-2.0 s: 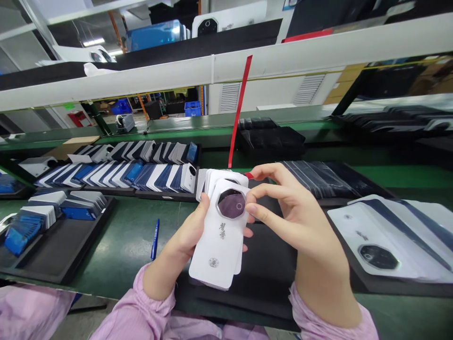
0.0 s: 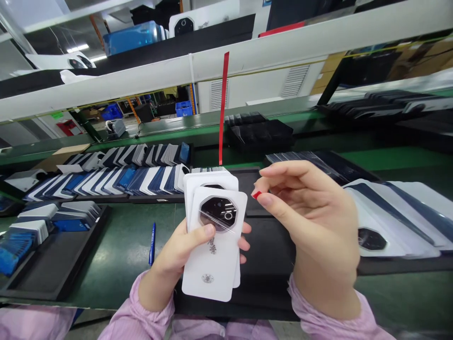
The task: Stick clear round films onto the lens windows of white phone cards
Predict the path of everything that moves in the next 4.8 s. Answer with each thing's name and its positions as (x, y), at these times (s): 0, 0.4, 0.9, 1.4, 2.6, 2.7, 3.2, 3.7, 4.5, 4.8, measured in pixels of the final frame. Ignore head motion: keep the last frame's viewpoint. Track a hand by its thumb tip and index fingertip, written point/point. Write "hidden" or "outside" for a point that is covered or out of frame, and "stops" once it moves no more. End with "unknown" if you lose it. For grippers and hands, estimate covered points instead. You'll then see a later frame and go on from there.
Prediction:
stack of white phone cards: (212, 236) (213, 235) (213, 233) (214, 233) (213, 225) (212, 223) (204, 227) (184, 218) (124, 200) (118, 199)
white phone card with red tag: (212, 243) (214, 243) (214, 239) (215, 239) (213, 233) (213, 232) (205, 233) (184, 222) (136, 137) hidden
small red tape piece: (257, 195) (251, 200) (239, 204) (236, 199) hidden hidden hidden (181, 173) (104, 107) hidden
left hand: (215, 226)/(237, 220) (215, 230)/(239, 221) (217, 230)/(237, 212) (225, 234)/(234, 206) (221, 223)/(228, 200) (223, 227)/(227, 200) (200, 211)/(221, 203) (155, 187)/(205, 193) (100, 185)/(122, 179) (103, 187)/(108, 185)
right hand: (256, 191)/(261, 177) (250, 197)/(253, 202) (242, 200)/(243, 204) (239, 196)/(254, 194) (223, 199)/(227, 172) (223, 200)/(224, 172) (219, 207)/(220, 196) (218, 207)/(219, 165) (130, 131)/(138, 130) unknown

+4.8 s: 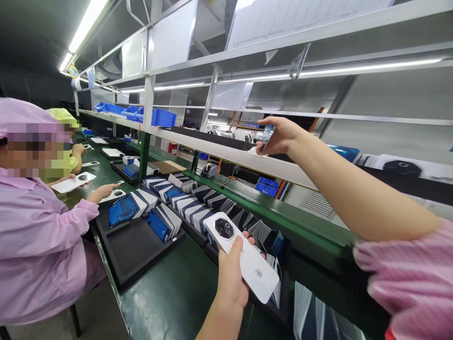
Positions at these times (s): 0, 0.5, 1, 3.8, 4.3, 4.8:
stack of white phone cards: (242, 257) (227, 247) (253, 263) outside outside outside
white phone card: (242, 257) (227, 247) (254, 263) outside outside outside
left hand: (240, 235)/(236, 232) (223, 227)/(224, 226) (224, 225)/(273, 251) outside outside unknown

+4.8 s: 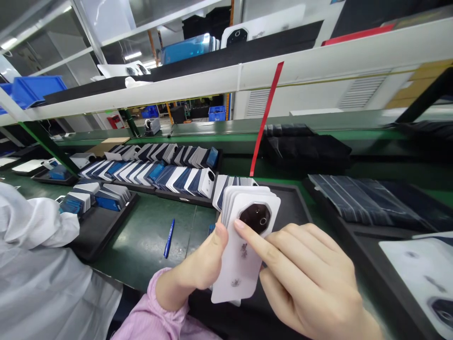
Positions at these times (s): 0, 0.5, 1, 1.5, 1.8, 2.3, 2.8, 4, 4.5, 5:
stack of white phone cards: (236, 241) (246, 248) (246, 251) (250, 253) (249, 252) (248, 252) (250, 255) (246, 257) (245, 261) (242, 264)
white phone card: (237, 243) (247, 251) (247, 254) (252, 257) (251, 256) (249, 255) (252, 259) (246, 261) (245, 264) (242, 267)
clear round film: hidden hidden hidden hidden hidden hidden hidden (320, 250) (322, 241) (325, 234)
right hand: (266, 251)/(240, 222) (268, 260)/(240, 242) (275, 257)/(254, 241) (279, 256)/(254, 242) (281, 257)/(254, 243) (277, 250)/(249, 239) (279, 243)/(251, 242) (320, 257)/(319, 270) unknown

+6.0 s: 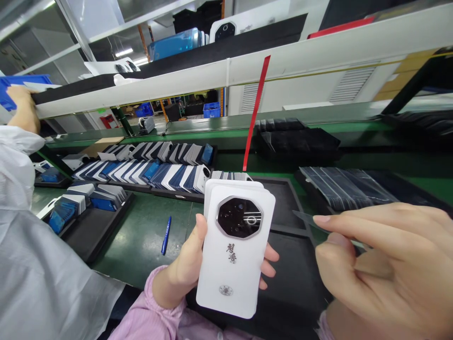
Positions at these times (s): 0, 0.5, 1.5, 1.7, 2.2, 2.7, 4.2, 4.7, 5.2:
stack of white phone cards: (234, 247) (233, 252) (232, 242) (237, 230) (242, 229) (243, 229) hidden hidden (211, 217)
white phone card: (234, 250) (234, 255) (232, 244) (238, 232) (243, 230) (243, 230) hidden (236, 217) (249, 199)
clear round film: (305, 218) (306, 218) (305, 203) (278, 195) (259, 202) (261, 205) hidden (236, 187) (250, 172)
left hand: (194, 210)/(265, 241) (193, 212)/(264, 243) (200, 201)/(263, 236) (216, 194)/(265, 221) (229, 194)/(269, 221) (230, 193)/(268, 222) unknown
right hand: (330, 225)/(311, 226) (330, 226)/(311, 227) (323, 202)/(361, 182) (290, 190)/(312, 167) (266, 191)/(278, 160) (263, 196)/(270, 158) (255, 185)/(276, 154) (226, 210)/(242, 174) (250, 185)/(274, 154)

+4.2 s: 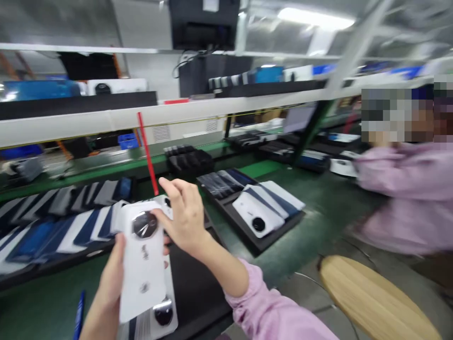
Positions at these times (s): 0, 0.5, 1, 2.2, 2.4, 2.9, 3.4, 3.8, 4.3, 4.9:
stack of white phone cards: hidden hidden (124, 261) (147, 228) (147, 228) (142, 260) (136, 261) (136, 262) (136, 264) (136, 268)
white phone card: hidden (141, 248) (151, 225) hidden hidden hidden hidden hidden hidden hidden
clear round film: hidden (135, 219) (146, 201) hidden hidden hidden hidden hidden hidden hidden
clear round film: hidden hidden hidden hidden hidden (155, 247) (189, 183) (183, 188) (180, 190) (177, 190)
right hand: (152, 210)/(157, 183) (128, 246)/(140, 205) (147, 212)/(161, 181) (154, 225)/(155, 232) (154, 227)/(154, 233) (159, 232)/(165, 241) (187, 196)/(199, 186) (184, 201)/(193, 186) (180, 201)/(189, 188) (177, 202)/(187, 189)

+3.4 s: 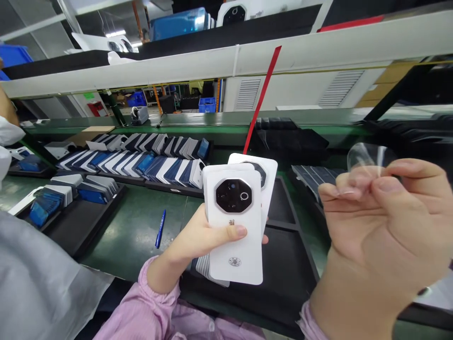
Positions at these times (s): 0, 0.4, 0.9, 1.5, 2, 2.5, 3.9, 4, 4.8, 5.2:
clear round film: (369, 164) (345, 168) (337, 169) (333, 168) (264, 196) (262, 197) (246, 197) (246, 197) (243, 195) (250, 199)
left hand: (253, 231)/(255, 209) (254, 234)/(255, 212) (254, 238)/(257, 216) (255, 245)/(262, 221) (262, 230)/(259, 215) (263, 231)/(259, 211) (265, 230)/(260, 214) (266, 231)/(260, 215) (261, 227)/(254, 205) (260, 225)/(254, 210)
right hand: (356, 183)/(396, 175) (340, 188)/(376, 173) (329, 185)/(362, 172) (325, 185)/(360, 172) (272, 197)/(277, 188) (268, 193)/(281, 176) (253, 197)/(262, 183) (253, 196)/(262, 182) (262, 185)/(263, 168) (265, 187)/(262, 194)

